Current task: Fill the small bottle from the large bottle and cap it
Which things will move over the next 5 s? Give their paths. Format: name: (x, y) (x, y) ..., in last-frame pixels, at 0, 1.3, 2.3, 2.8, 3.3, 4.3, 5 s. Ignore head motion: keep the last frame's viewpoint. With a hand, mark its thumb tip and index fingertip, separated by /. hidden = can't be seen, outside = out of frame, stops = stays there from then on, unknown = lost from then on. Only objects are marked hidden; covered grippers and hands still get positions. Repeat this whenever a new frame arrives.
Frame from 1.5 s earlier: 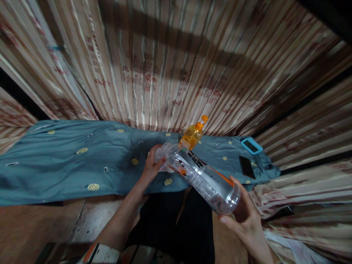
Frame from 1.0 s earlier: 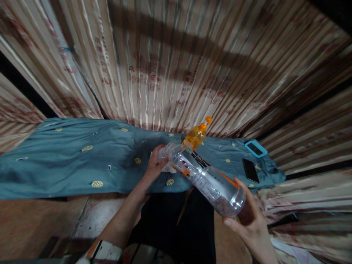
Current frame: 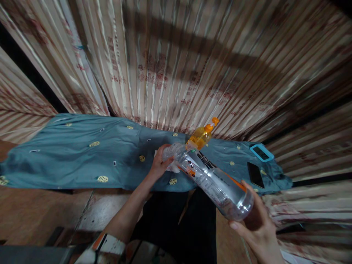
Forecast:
large clear bottle with silver and orange label: (214, 184) (214, 185) (214, 185) (212, 182) (205, 180) (154, 182) (129, 156)
right hand: (227, 216)/(243, 186) (227, 216)/(242, 184) (228, 216)/(243, 185) (226, 209)/(233, 188) (220, 205)/(216, 195) (182, 197)/(168, 198) (197, 174)/(199, 171)

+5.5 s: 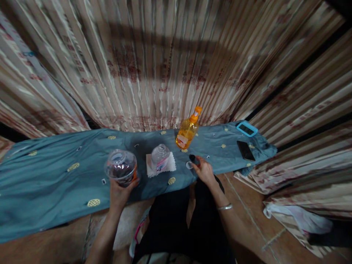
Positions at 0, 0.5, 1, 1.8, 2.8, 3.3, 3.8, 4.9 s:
white bottle cap: (189, 165) (184, 168) hidden hidden (112, 152) stops
small black bottle cap: (192, 157) (192, 157) (192, 157) (192, 157) (192, 157) (190, 158) (163, 148) (161, 146)
right hand: (190, 162)/(192, 158) (178, 167)/(180, 162) (131, 152)/(121, 152) (109, 162)/(116, 163) (179, 144)/(179, 139) (187, 162)/(188, 158) (163, 151)/(156, 147) (158, 152)/(160, 149)

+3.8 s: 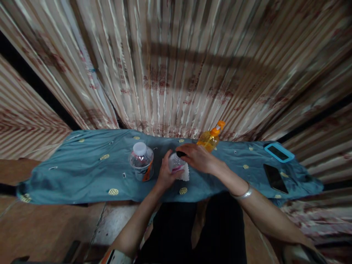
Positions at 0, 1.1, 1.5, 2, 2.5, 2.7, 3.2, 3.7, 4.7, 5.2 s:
white paper tissue: (184, 172) (184, 172) (184, 172) (184, 172) (184, 172) (184, 172) (184, 172) (178, 174) (183, 160) (186, 151)
right hand: (180, 157)/(174, 152) (176, 157)/(178, 155) (175, 158)/(177, 154) (176, 158)/(175, 154) (175, 157)/(177, 154) (175, 159)/(175, 154) (179, 157)/(181, 154) (176, 168)/(179, 164) unknown

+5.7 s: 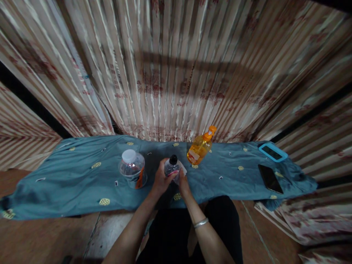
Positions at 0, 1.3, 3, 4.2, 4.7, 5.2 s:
small black bottle cap: (173, 160) (174, 161) (173, 160) (176, 160) (174, 160) (179, 155)
white paper tissue: (181, 169) (185, 174) (175, 179) hidden (177, 182) (178, 176)
left hand: (176, 172)/(170, 160) (178, 172)/(170, 161) (169, 178)/(166, 163) (175, 175)/(169, 162) (174, 175)/(168, 162) (176, 171)/(170, 160)
right hand: (175, 167)/(174, 166) (197, 155)/(198, 154) (173, 172)/(172, 169) unknown

